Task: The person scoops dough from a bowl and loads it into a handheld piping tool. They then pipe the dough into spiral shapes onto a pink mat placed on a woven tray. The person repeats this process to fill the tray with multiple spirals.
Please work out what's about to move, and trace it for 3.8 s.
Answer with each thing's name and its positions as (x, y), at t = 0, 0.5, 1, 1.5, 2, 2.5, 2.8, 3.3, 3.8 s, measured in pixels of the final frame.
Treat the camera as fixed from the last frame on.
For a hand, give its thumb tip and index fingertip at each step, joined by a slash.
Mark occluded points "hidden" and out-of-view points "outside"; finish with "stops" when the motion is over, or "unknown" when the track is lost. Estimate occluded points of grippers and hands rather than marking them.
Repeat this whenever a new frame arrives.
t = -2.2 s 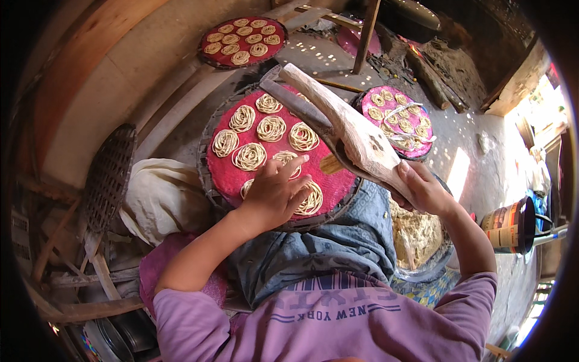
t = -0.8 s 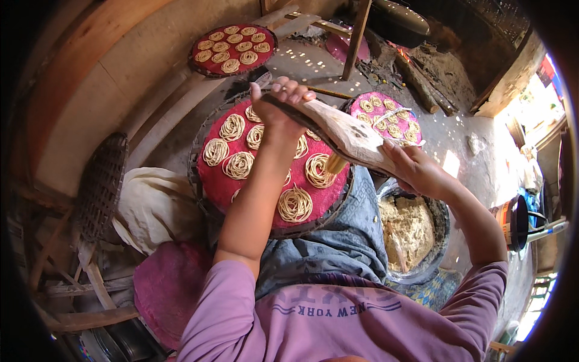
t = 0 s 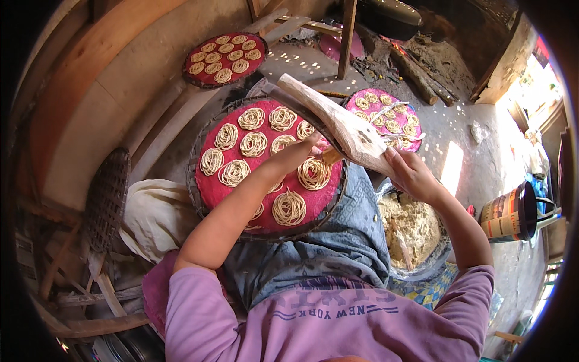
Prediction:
dough press barrel with dark handles and brass nozzle: (335, 148) (358, 133) (408, 227) (421, 232) (410, 200) (430, 125) (424, 108) (419, 118) (432, 142)
pale wooden T-shaped plunger: (349, 132) (377, 121) (397, 247) (477, 231) (483, 203) (438, 181) stops
dough-covered wooden spatula: (404, 252) (404, 252) (404, 252) (404, 252) (404, 252) (410, 230) (390, 236) (395, 219) (416, 234)
left hand: (317, 136)/(327, 149) (313, 148)/(308, 122) (415, 253)/(422, 241) (408, 252)/(408, 248) (421, 209)/(428, 184) (446, 152)/(441, 130) (441, 127)/(435, 112) (438, 141)/(433, 120) (441, 151)/(444, 141)
right hand: (388, 150)/(382, 169) (410, 151)/(402, 173) (440, 203)/(433, 215) (451, 183)/(452, 172) (455, 223)/(448, 214) (402, 250)/(406, 246) (395, 264)/(397, 248) (388, 229)/(390, 221) (419, 258)/(415, 248)

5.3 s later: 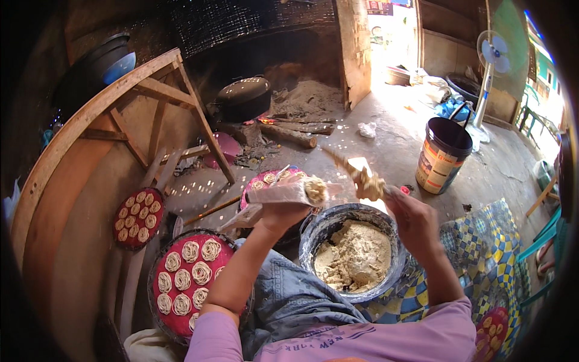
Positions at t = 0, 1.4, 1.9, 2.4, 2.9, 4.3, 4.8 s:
dough press barrel with dark handles and brass nozzle: (299, 192) (203, 226) (246, 294) (203, 311) (161, 310) (167, 304) (159, 299)
pale wooden T-shaped plunger: (246, 217) (305, 261) (268, 251) (216, 261) (155, 280) (162, 281) (160, 274)
left hand: (316, 193)/(311, 190) (224, 227)/(219, 216) (267, 300)/(261, 289) (220, 328)/(196, 290) (106, 312)/(105, 299) (115, 302)/(124, 286) (151, 300)/(162, 294)
right hand: (394, 202)/(390, 185) (316, 243)/(279, 279) (267, 286)/(260, 234) (239, 278)/(251, 296) (153, 281)/(184, 289) (169, 285)/(194, 288) (167, 277)/(189, 281)

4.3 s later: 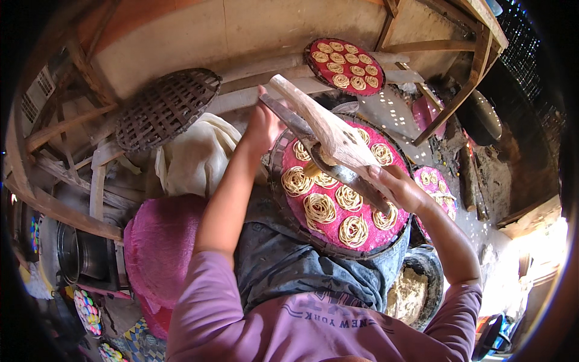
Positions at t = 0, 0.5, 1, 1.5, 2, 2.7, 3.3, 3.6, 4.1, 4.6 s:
dough press barrel with dark handles and brass nozzle: (322, 159) (327, 149) (336, 147) (391, 137) (479, 173) (375, 166) (387, 156) hidden hidden hidden
pale wooden T-shaped plunger: (340, 138) (348, 132) (358, 134) (429, 138) (495, 189) (366, 163) hidden hidden hidden hidden
woven tray with pink mat and dough spirals: (341, 186) (341, 186) (341, 186) (341, 186) (341, 186) (341, 186) (337, 187) (333, 188) (331, 175) (339, 176)
left hand: (266, 86)/(294, 89) (307, 133)/(310, 137) (289, 176)/(289, 158) (223, 196)/(227, 189) (239, 207)/(237, 215) (282, 193)/(281, 200) (270, 201)/(275, 204) (277, 197)/(282, 198) (276, 177)/(281, 175) (246, 201)/(241, 188)
right hand: (372, 166)/(366, 187) (380, 159)/(369, 177) (386, 167)/(372, 181) (450, 192)/(421, 176) (488, 218)/(469, 207) (364, 177)/(377, 176) (387, 190)/(374, 184) (378, 198)/(367, 192) (373, 186)/(365, 179) (413, 215)/(413, 205)

